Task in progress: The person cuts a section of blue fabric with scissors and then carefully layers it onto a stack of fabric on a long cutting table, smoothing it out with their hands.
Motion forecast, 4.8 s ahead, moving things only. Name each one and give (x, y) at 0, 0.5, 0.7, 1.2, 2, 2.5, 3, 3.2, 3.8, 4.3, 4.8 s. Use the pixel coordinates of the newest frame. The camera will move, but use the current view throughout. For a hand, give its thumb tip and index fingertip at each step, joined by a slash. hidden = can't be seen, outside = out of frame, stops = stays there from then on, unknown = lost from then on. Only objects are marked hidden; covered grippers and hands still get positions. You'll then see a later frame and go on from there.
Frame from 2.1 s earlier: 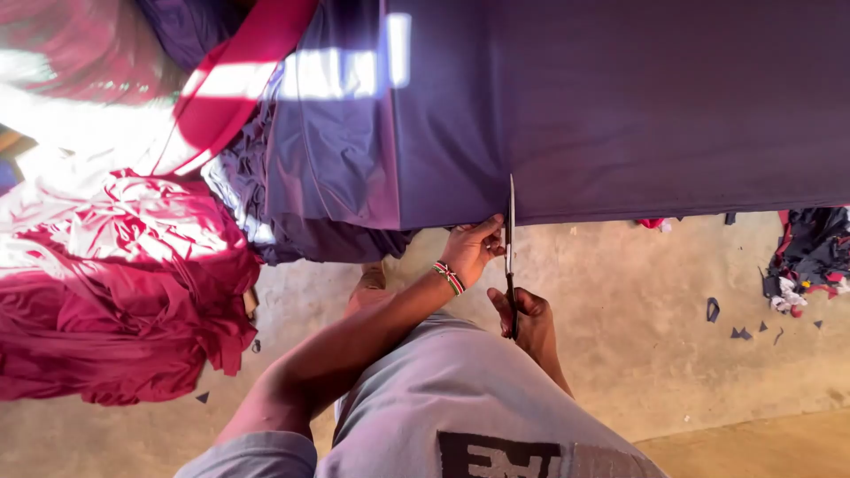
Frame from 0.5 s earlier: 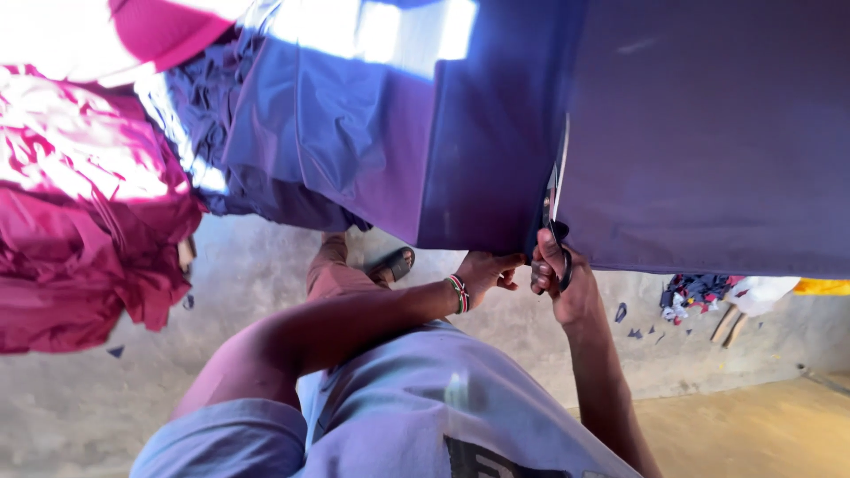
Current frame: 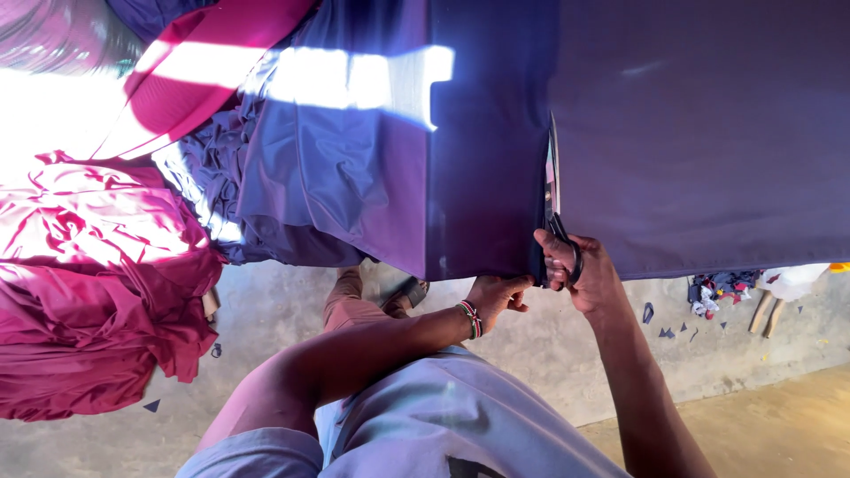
black-handled tailor's scissors: (554, 199) (555, 159) (560, 128) (557, 94) (561, 18) outside outside outside outside outside outside
long navy blue fabric sheet: (412, 159) (411, 154) (412, 156) (411, 160) (410, 139) (406, 141) (418, 132) (416, 127) (423, 130) stops
right hand: (538, 230)/(546, 254) (553, 175)/(549, 208) (548, 153)/(554, 178) (544, 115)/(552, 142) (555, 31)/(562, 64) outside/(567, 5) outside outside outside outside outside

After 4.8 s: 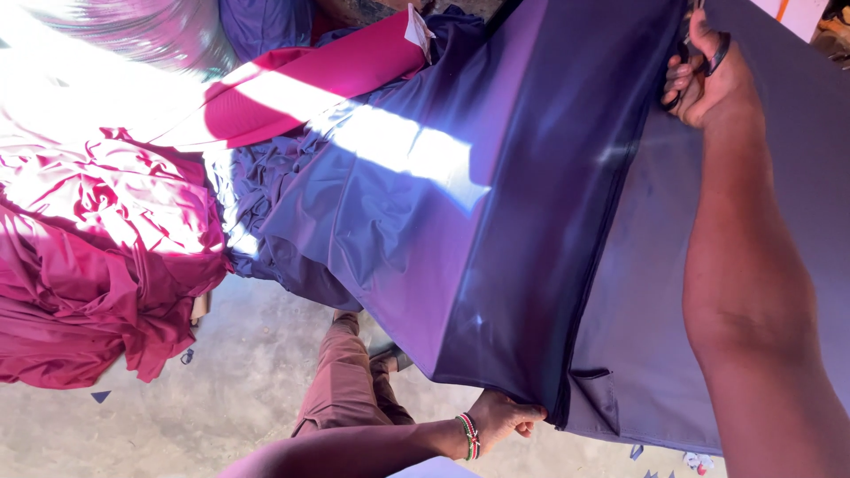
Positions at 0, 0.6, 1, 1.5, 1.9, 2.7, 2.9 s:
black-handled tailor's scissors: (693, 20) (697, 20) (717, 123) (624, 397) (651, 451) (717, 413) (717, 413)
long navy blue fabric sheet: (461, 219) (463, 219) (462, 219) (455, 232) (487, 271) (524, 382) (562, 427)
left hand: (545, 414)/(534, 422) (545, 414)/(529, 427) (549, 409)/(535, 421) (530, 391)/(523, 399) (537, 394)/(527, 407) outside outside
right hand: (695, 13)/(678, 61) (689, 6)/(695, 41) (678, 158)/(689, 200) (577, 428)/(586, 443) outside (635, 473)/(646, 458) outside

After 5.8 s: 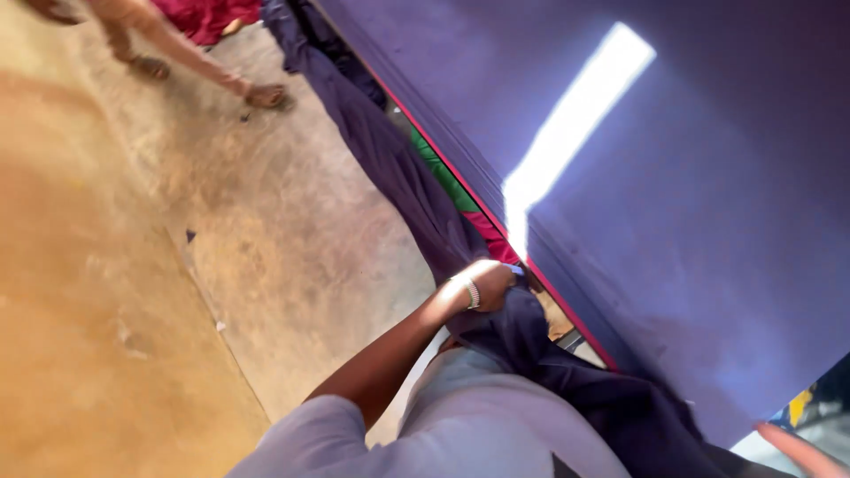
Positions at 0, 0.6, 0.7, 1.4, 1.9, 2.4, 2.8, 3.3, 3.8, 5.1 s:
long navy blue fabric sheet: (458, 246) (556, 426) (558, 462) outside (415, 431) (485, 471) (469, 438) outside (475, 466) outside
left hand: (503, 296)/(503, 295) outside outside outside outside outside outside outside outside outside
right hand: (761, 470)/(754, 409) outside outside outside outside outside outside outside outside outside

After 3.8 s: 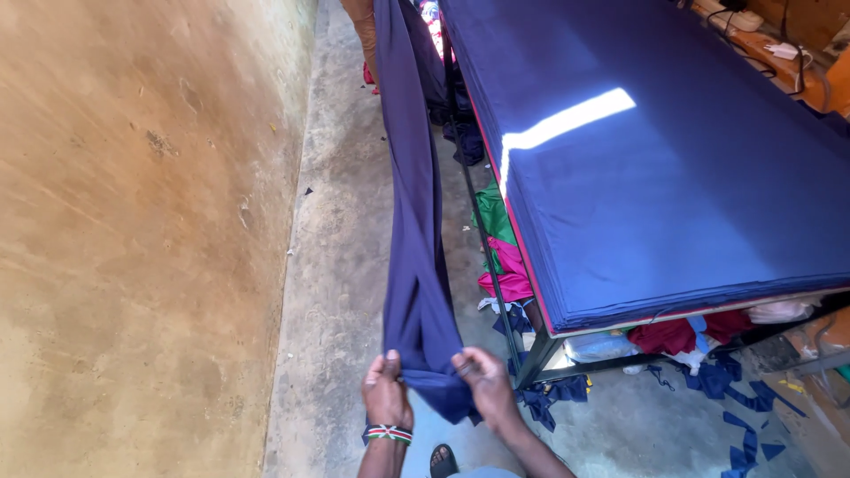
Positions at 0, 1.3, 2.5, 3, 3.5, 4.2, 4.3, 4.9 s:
long navy blue fabric sheet: (417, 206) (422, 241) (444, 284) (467, 283) (453, 278) (436, 255) (433, 253) (441, 263)
left hand: (393, 353)/(390, 357) (438, 356)/(443, 350) (375, 356)/(380, 344) (439, 385)/(441, 383) (442, 361)/(442, 362) (467, 376)/(472, 370) (469, 375)/(473, 369) (456, 388)/(463, 383)
right hand: (458, 357)/(461, 354) (472, 432)/(472, 439) (547, 406)/(554, 420) (542, 413)/(548, 418) (517, 382)/(519, 378) (487, 397)/(484, 392) (486, 395)/(482, 390) (474, 405)/(468, 398)

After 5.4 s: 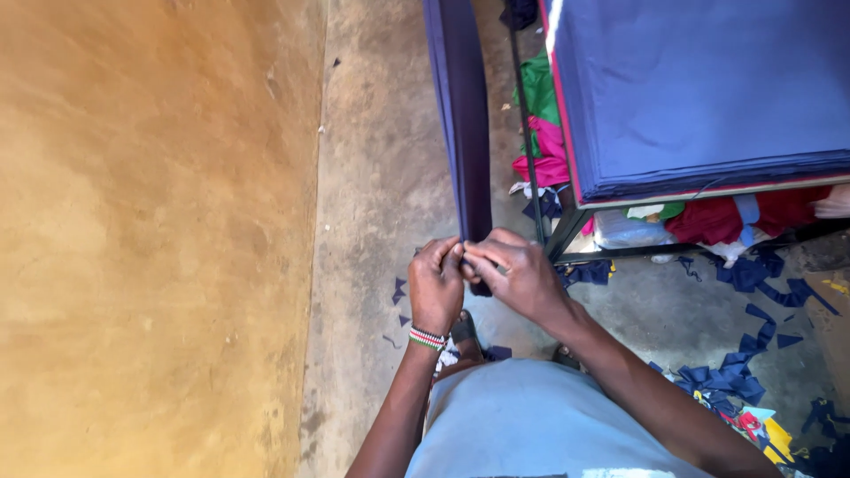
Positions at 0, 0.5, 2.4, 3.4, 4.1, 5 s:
long navy blue fabric sheet: (465, 133) (457, 141) (411, 37) outside (817, 58) (753, 62)
right hand: (469, 256)/(463, 252) (472, 249)/(468, 246) (655, 180)/(660, 180) outside outside outside

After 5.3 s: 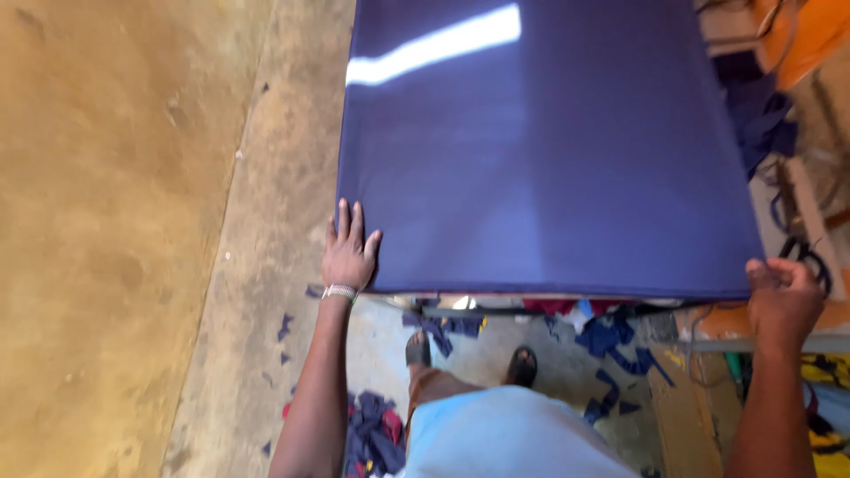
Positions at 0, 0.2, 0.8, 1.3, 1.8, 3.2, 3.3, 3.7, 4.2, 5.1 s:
long navy blue fabric sheet: (538, 153) (539, 111) (538, 83) (537, 87) (534, 81) (532, 82) (532, 83) (532, 84) (536, 94) (516, 98)
left hand: (378, 229)/(357, 201) (377, 232)/(357, 203) (377, 235)/(356, 206) (357, 244)/(339, 231) (351, 250)/(358, 250) (349, 249)/(353, 246) (349, 249)/(353, 246) (349, 248)/(353, 246) (348, 249)/(350, 245) (344, 248)/(329, 241)
right hand: (757, 258)/(771, 258) (763, 266)/(776, 254) (685, 223)/(713, 196) (689, 227)/(715, 202) (692, 224)/(714, 201) (693, 224)/(714, 201) (693, 224)/(714, 201) (693, 223)/(715, 200) (694, 224)/(715, 201) (682, 218)/(701, 196)

